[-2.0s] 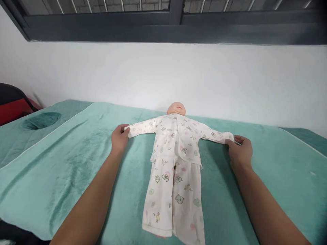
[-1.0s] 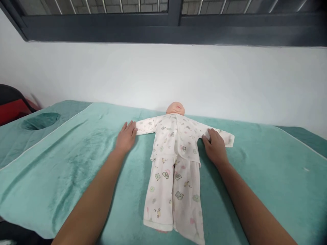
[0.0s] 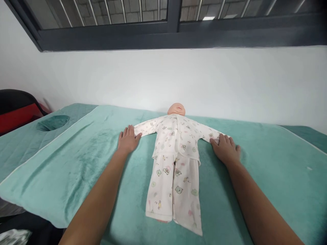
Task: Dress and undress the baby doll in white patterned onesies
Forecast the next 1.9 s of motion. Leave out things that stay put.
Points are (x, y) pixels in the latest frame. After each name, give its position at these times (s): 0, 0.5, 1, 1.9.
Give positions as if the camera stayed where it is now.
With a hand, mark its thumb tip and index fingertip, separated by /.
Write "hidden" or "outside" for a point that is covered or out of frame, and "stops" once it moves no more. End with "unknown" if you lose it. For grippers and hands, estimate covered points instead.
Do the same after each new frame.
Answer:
left hand: (140, 133)/(132, 126) (139, 135)/(131, 129) (138, 137)/(130, 131) (137, 140)/(129, 134)
right hand: (213, 138)/(219, 135) (226, 147)/(233, 140) (226, 147)/(233, 141) (228, 147)/(236, 144)

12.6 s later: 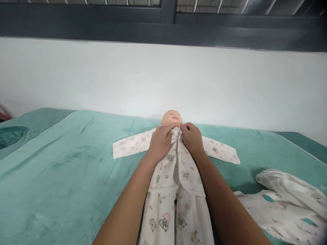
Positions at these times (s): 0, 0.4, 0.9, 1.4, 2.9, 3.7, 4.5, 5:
white patterned baby shirt: (177, 158) (176, 160) (175, 160) (176, 158) (176, 157) (180, 149) (174, 144) (143, 147)
left hand: (170, 131)/(179, 126) (173, 142)/(180, 139) (169, 141)/(179, 138) (171, 141)/(180, 139) (177, 155)/(182, 155) (170, 150)/(168, 153) (164, 151)/(165, 150) (116, 140)/(113, 140)
right hand: (181, 125)/(183, 133) (180, 139)/(184, 146) (180, 144)/(182, 148) (182, 140)/(182, 144) (184, 157)/(185, 162) (198, 147)/(202, 155) (182, 152)/(180, 140) (193, 143)/(193, 134)

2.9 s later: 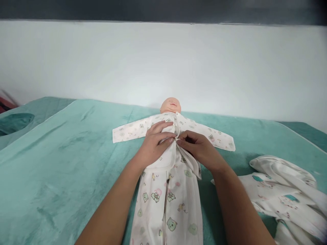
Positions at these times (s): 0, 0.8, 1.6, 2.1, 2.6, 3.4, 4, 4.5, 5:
white patterned baby shirt: (173, 142) (176, 134) (170, 129) (141, 132) (140, 133) (137, 140) (142, 140) (138, 142) (140, 145)
baby doll: (171, 108) (171, 108) (171, 108) (171, 108) (171, 108) (168, 109) (181, 104) (175, 107) (173, 110)
left hand: (172, 138)/(178, 139) (165, 134)/(163, 136) (160, 134)/(161, 133) (115, 124)/(112, 125) (122, 123)/(121, 117) (135, 121)/(140, 119) (129, 124)/(134, 120) (134, 128)/(133, 124) (140, 127)/(143, 117)
right hand: (179, 139)/(180, 145) (193, 130)/(197, 138) (177, 134)/(176, 124) (190, 129)/(192, 121) (193, 128)/(193, 120) (144, 129)/(142, 126) (150, 119)/(154, 116) (146, 122)/(147, 118) (190, 134)/(189, 124)

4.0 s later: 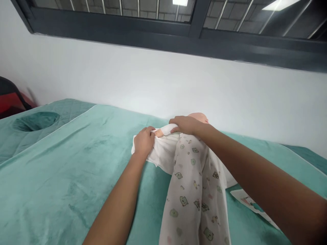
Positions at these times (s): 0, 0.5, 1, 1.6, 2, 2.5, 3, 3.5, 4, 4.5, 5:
white patterned baby shirt: (163, 150) (160, 151) (163, 154) (219, 166) (210, 162) (211, 163) (212, 164) (220, 161) stops
white patterned baby pants: (195, 191) (195, 191) (195, 191) (195, 191) (195, 191) (195, 191) (195, 191) (181, 186) (181, 190) (180, 200) (182, 216)
baby doll: (198, 120) (192, 122) (190, 125) (191, 124) (180, 123) (179, 120) (179, 123) (178, 143) stops
left hand: (151, 133)/(155, 130) (155, 137)/(153, 134) (161, 137)/(164, 128) (216, 150)/(212, 146) (201, 147)/(201, 140) (201, 137)/(202, 136) (206, 144)/(205, 139) (168, 135)/(166, 134) (174, 145)/(169, 135) (173, 155)/(169, 149) (164, 157)/(163, 156)
right hand: (171, 131)/(173, 128) (168, 133)/(166, 130) (206, 148)/(205, 139) (220, 148)/(216, 141) (222, 149)/(217, 141) (228, 152)/(225, 144) (236, 145)/(236, 143) (196, 145)/(193, 139) (194, 144)/(199, 148) (196, 155)/(198, 158) (201, 165)/(201, 172)

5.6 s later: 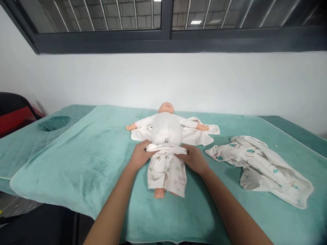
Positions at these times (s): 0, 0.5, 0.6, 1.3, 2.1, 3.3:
white patterned baby pants: (167, 168) (167, 179) (167, 182) (170, 199) outside hidden
left hand: (158, 149)/(151, 151) (161, 177)/(158, 165) (159, 177)/(153, 175) (165, 205)/(163, 173) (148, 171)/(157, 172) (143, 123)/(142, 121)
right hand: (176, 154)/(181, 157) (179, 175)/(181, 172) (180, 175)/(184, 176) (173, 208)/(180, 182) (195, 170)/(182, 181) (154, 95)/(168, 107)

